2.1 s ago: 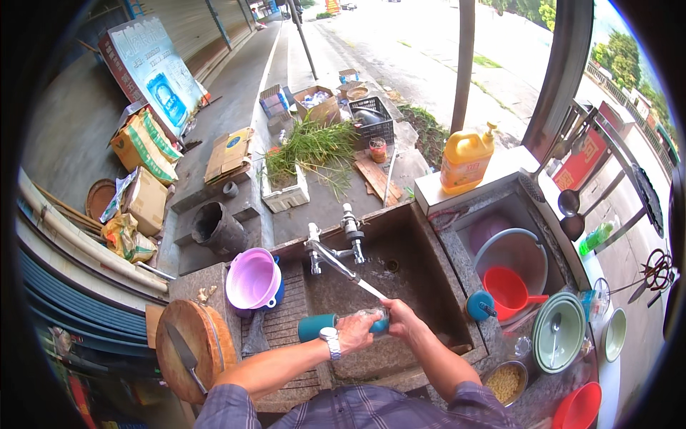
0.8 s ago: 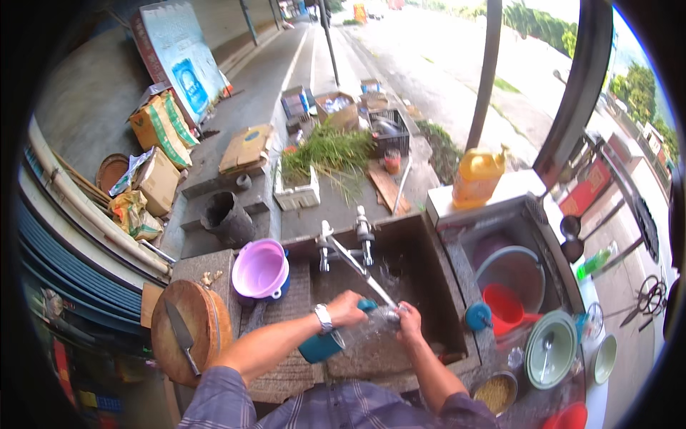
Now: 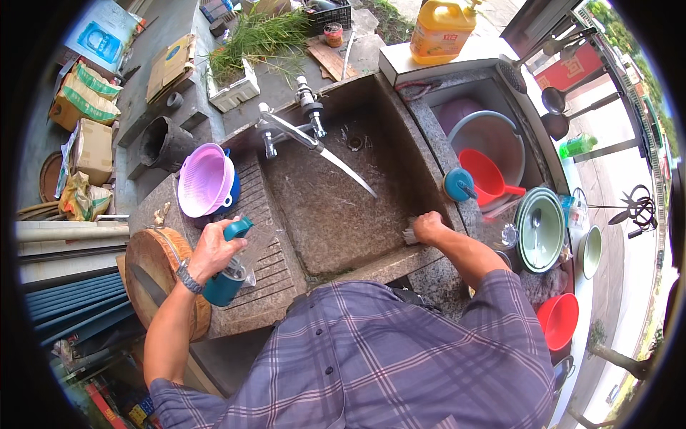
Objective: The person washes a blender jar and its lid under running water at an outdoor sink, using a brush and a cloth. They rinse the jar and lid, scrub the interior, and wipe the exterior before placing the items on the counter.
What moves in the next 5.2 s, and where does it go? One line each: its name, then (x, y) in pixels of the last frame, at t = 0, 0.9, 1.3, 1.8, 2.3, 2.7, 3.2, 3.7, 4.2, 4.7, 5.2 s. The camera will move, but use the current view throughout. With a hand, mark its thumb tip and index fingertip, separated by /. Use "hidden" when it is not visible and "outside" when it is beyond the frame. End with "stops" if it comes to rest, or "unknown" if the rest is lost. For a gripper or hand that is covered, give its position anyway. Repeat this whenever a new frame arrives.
glass blender jar with teal base and handle: (232, 270) (250, 255) (253, 253) (256, 250) (256, 250) (261, 244) (260, 241) (301, 231) (324, 217) (314, 232) (320, 225)
white-bristled brush with wooden handle: (416, 233) (361, 188) (374, 180) (399, 160) (383, 201) (437, 99) (421, 84) stops
left hand: (244, 241)/(240, 228) (258, 237)/(255, 219) (259, 239)/(257, 220) (262, 237)/(259, 215) (266, 232)/(262, 211) (268, 236)/(265, 218) (269, 231)/(266, 214) (317, 212)/(315, 193) (333, 199)/(324, 181) (326, 217)/(317, 194) (334, 206)/(324, 186)
right hand: (418, 232)/(419, 230) (367, 189)/(359, 194) (382, 180)/(372, 187) (399, 167)/(398, 174) (385, 187)/(385, 193) (429, 98)/(431, 102) (422, 93)/(427, 95) (343, 199)/(339, 191) (355, 172)/(347, 169) (344, 190)/(336, 192) (348, 181)/(342, 183)

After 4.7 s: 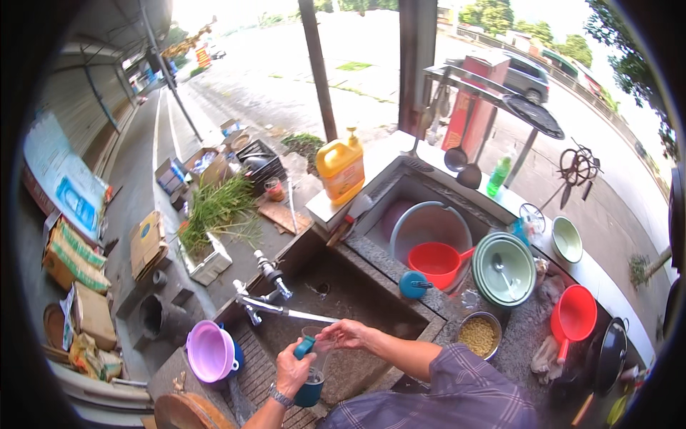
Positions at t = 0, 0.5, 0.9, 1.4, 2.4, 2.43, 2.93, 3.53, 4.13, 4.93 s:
glass blender jar with teal base and handle: (311, 370) (316, 363) (327, 361) (321, 362) (330, 349) (330, 349) (302, 370) (263, 409) (268, 417) (254, 406)
left hand: (315, 356)/(303, 341) (318, 346)/(305, 334) (322, 337)/(312, 330) (318, 340)/(303, 331) (315, 333)/(312, 331) (315, 334)/(312, 331) (298, 354)/(289, 346) (270, 382)/(264, 381) (278, 394)/(273, 394) (271, 388)/(271, 376)
right hand: (325, 330)/(320, 334) (326, 321)/(322, 325) (328, 314)/(331, 309) (315, 320)/(318, 311) (326, 338)/(325, 314) (327, 338)/(325, 314) (340, 343)/(341, 322) (328, 305)/(330, 295) (282, 304)/(291, 304) (319, 343)/(315, 332)

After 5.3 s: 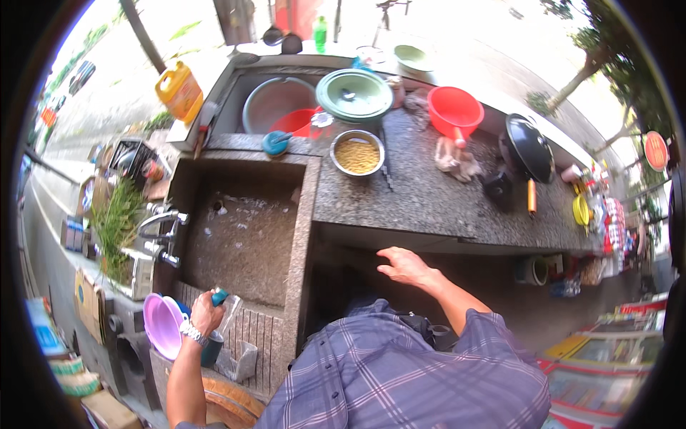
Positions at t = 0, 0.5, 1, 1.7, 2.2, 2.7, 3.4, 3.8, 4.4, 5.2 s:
glass blender jar with teal base and handle: (218, 330) (228, 324) (245, 316) (242, 283) (243, 259) (261, 256) (296, 249) (369, 244) (349, 256) (414, 267)
off-white cloth: (457, 160) (457, 160) (428, 186) (431, 197) (506, 227) (550, 285) (505, 271) (415, 219) (398, 266) (432, 206)
left hand: (220, 305)/(216, 299) (231, 297)/(221, 288) (247, 290)/(234, 285) (245, 264)/(238, 258) (236, 256)/(229, 253) (273, 222)/(268, 222) (318, 226)/(313, 217) (408, 263)/(428, 235) (389, 269)/(398, 247) (440, 236)/(434, 213)
right hand: (380, 269)/(379, 254) (445, 192)/(454, 174) (423, 184)/(415, 183) (449, 181)/(442, 179) (549, 230)/(533, 209) (564, 292)/(559, 272) (505, 258)/(494, 249) (431, 214)/(408, 210) (406, 231)/(384, 225) (422, 218)/(419, 185)

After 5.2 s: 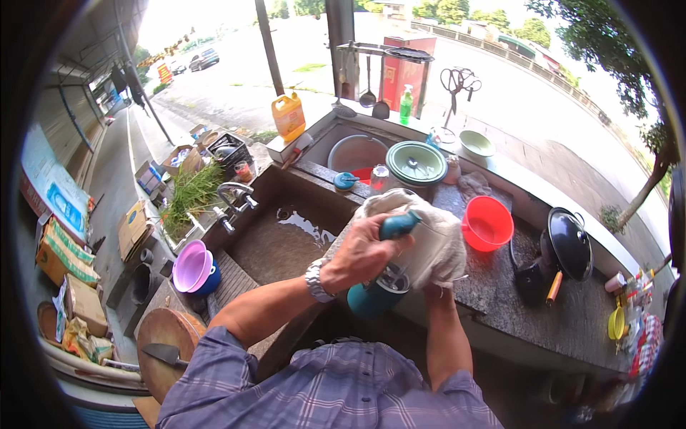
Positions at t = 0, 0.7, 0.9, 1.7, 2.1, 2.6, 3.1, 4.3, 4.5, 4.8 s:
glass blender jar with teal base and handle: (391, 270) (400, 253) (413, 249) (410, 288) (442, 281) (449, 262) (395, 274) (322, 299) (341, 290) (393, 287)
off-white cloth: (427, 236) (413, 308) (410, 307) (439, 319) (455, 292) (472, 293) (438, 301) (446, 265) (452, 265) (458, 261)
left hand: (410, 240)/(413, 225) (373, 208)/(367, 215) (396, 221)/(388, 227) (390, 211)/(425, 228) (395, 276)/(408, 263) (425, 303)/(414, 251) (388, 298)/(391, 282) (299, 312)/(332, 314) (310, 298)/(352, 307) (365, 285)/(399, 309)
right hand: (413, 240)/(419, 216) (398, 284)/(399, 273) (429, 281)/(423, 275) (423, 303)/(414, 295) (428, 294)/(424, 287) (436, 288)/(435, 279) (433, 290)/(434, 276) (445, 268)/(457, 262) (458, 257)/(471, 252) (430, 304)/(405, 303)

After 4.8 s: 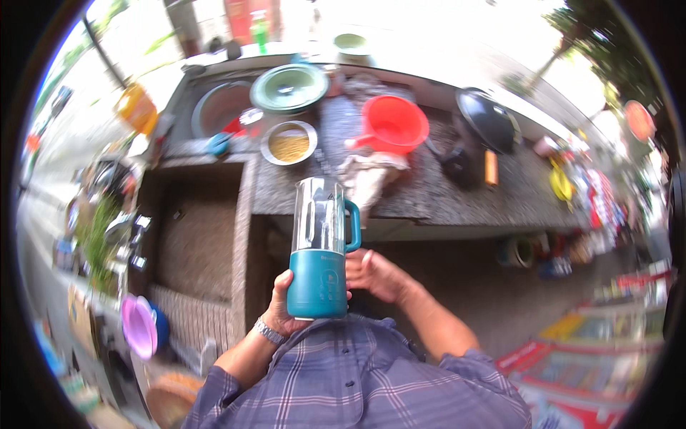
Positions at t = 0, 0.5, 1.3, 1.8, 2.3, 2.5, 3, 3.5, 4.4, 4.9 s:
glass blender jar with teal base and handle: (318, 250) (449, 303) (475, 380) (507, 396) (636, 356) (527, 369) (480, 393) (632, 364) (493, 375) (634, 358)
left hand: (287, 269)/(337, 267) (428, 313)/(425, 304) (491, 375)/(469, 381) (506, 409)/(496, 404) unknown
right hand: (368, 250)/(339, 254) (449, 322)/(442, 303) (488, 374)/(472, 371) (509, 398)/(497, 395) unknown

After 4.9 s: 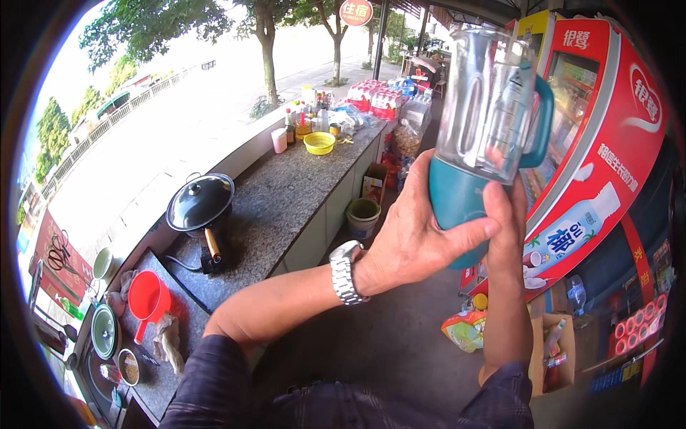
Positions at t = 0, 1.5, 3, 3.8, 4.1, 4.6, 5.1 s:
glass blender jar with teal base and handle: (479, 156) (400, 330) (473, 273) (442, 266) (492, 228) (406, 335) (366, 331)
left hand: (485, 232)/(443, 158) (401, 338)/(399, 336) (471, 316)/(453, 284) (450, 315)/(439, 316) (502, 242)/(491, 219) (414, 341)/(406, 351) (376, 337)/(369, 336)
right hand: (490, 183)/(491, 151) (407, 323)/(401, 330) (476, 287)/(475, 278) (452, 293)/(442, 293) (487, 204)/(478, 187) (412, 331)/(401, 338) (373, 323)/(368, 328)

